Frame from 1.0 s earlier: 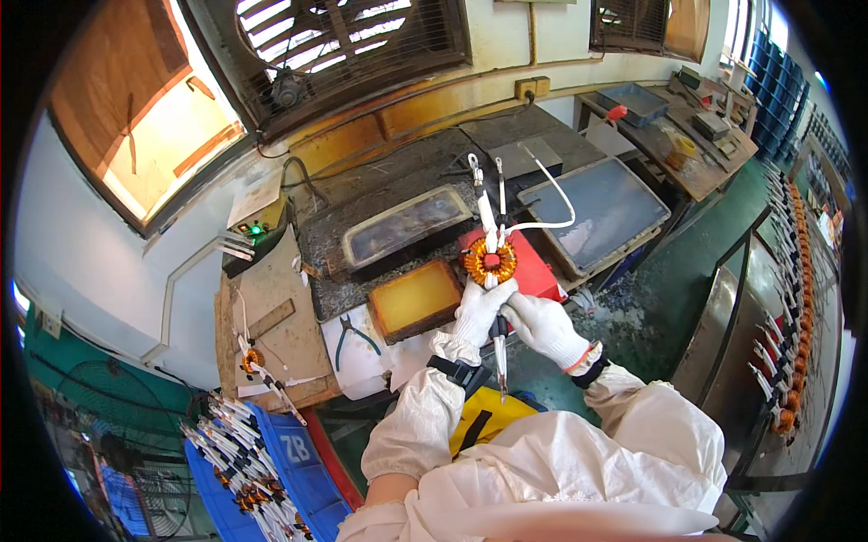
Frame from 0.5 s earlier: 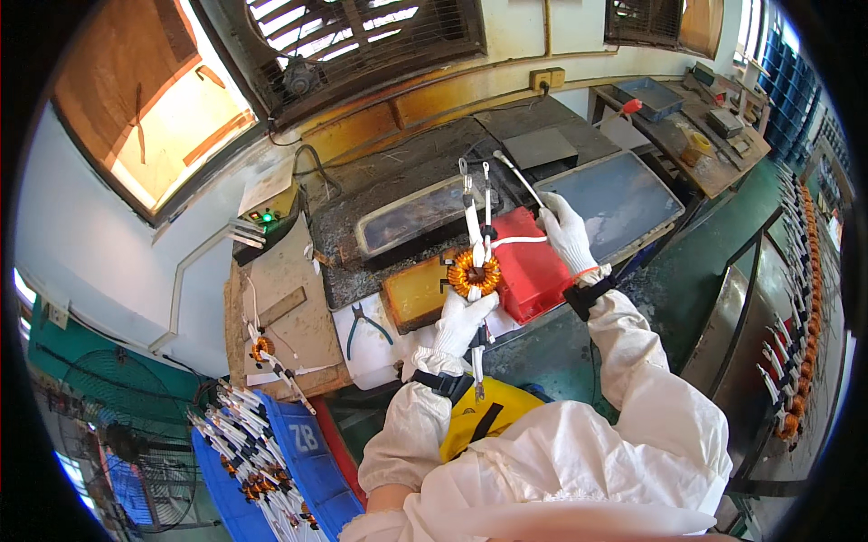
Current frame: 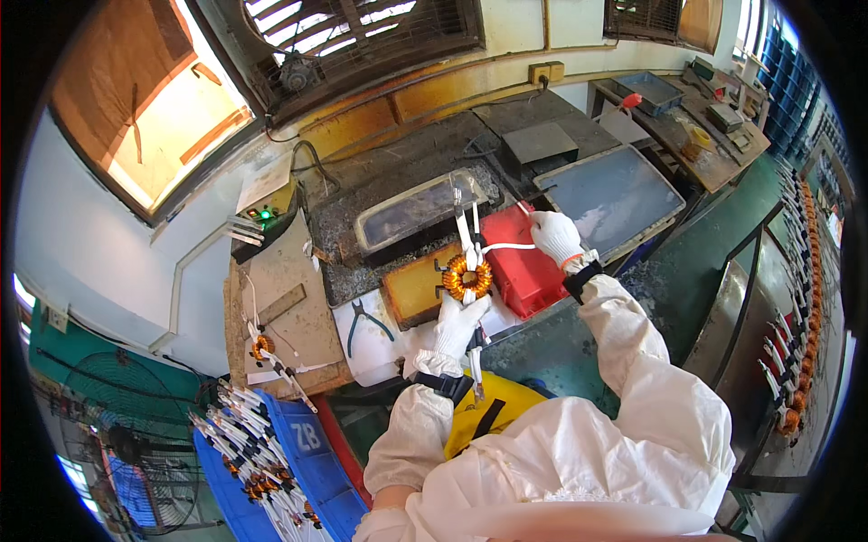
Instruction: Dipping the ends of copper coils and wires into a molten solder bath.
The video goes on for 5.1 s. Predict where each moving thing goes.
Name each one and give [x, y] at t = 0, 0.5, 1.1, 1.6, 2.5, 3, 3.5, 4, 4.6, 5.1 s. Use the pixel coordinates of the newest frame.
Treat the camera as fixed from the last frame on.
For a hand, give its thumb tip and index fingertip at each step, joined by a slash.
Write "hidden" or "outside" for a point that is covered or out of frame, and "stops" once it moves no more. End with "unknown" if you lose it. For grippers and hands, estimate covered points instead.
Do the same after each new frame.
copper toroidal coil with white leads: [467, 278] [473, 276] [474, 275] [471, 282] [466, 293] [461, 291] [454, 302] [442, 296] [405, 312] [378, 316]
left hand: [485, 298]/[475, 288] [490, 299]/[470, 284] [488, 302]/[472, 283] [490, 304]/[474, 283] [471, 309]/[454, 293] [438, 311]/[433, 282] [433, 320]/[428, 293] [456, 320]/[445, 304] [431, 339]/[455, 326] [408, 333]/[408, 321]
right hand: [535, 225]/[531, 217] [538, 219]/[536, 215] [538, 219]/[535, 214] [539, 201]/[531, 198] [559, 162]/[550, 162] [560, 163]/[553, 160] [544, 186]/[535, 181] [538, 181]/[519, 178] [421, 314]/[392, 279] [378, 328]/[381, 288]

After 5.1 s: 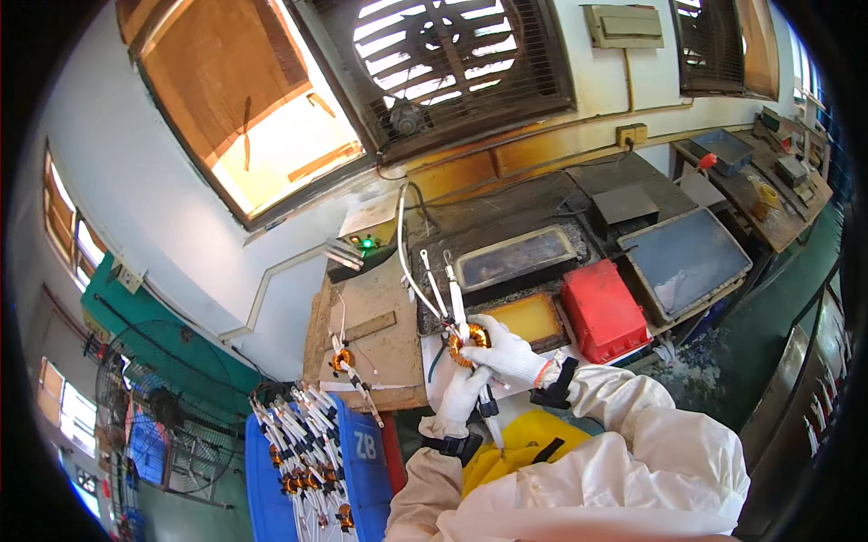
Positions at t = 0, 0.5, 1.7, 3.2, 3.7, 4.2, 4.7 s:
copper toroidal coil with white leads: [468, 344] [417, 373] [394, 394] [386, 356] stops
left hand: [490, 366]/[491, 356] [434, 394]/[438, 384] [405, 413]/[406, 406] [402, 381]/[383, 374] [352, 458]/[346, 452] [351, 508]/[335, 512] [351, 510]/[339, 514]
right hand: [466, 355]/[474, 321] [459, 365]/[453, 331] [563, 309]/[560, 294] [589, 299]/[582, 296] [592, 288]/[586, 284] stops

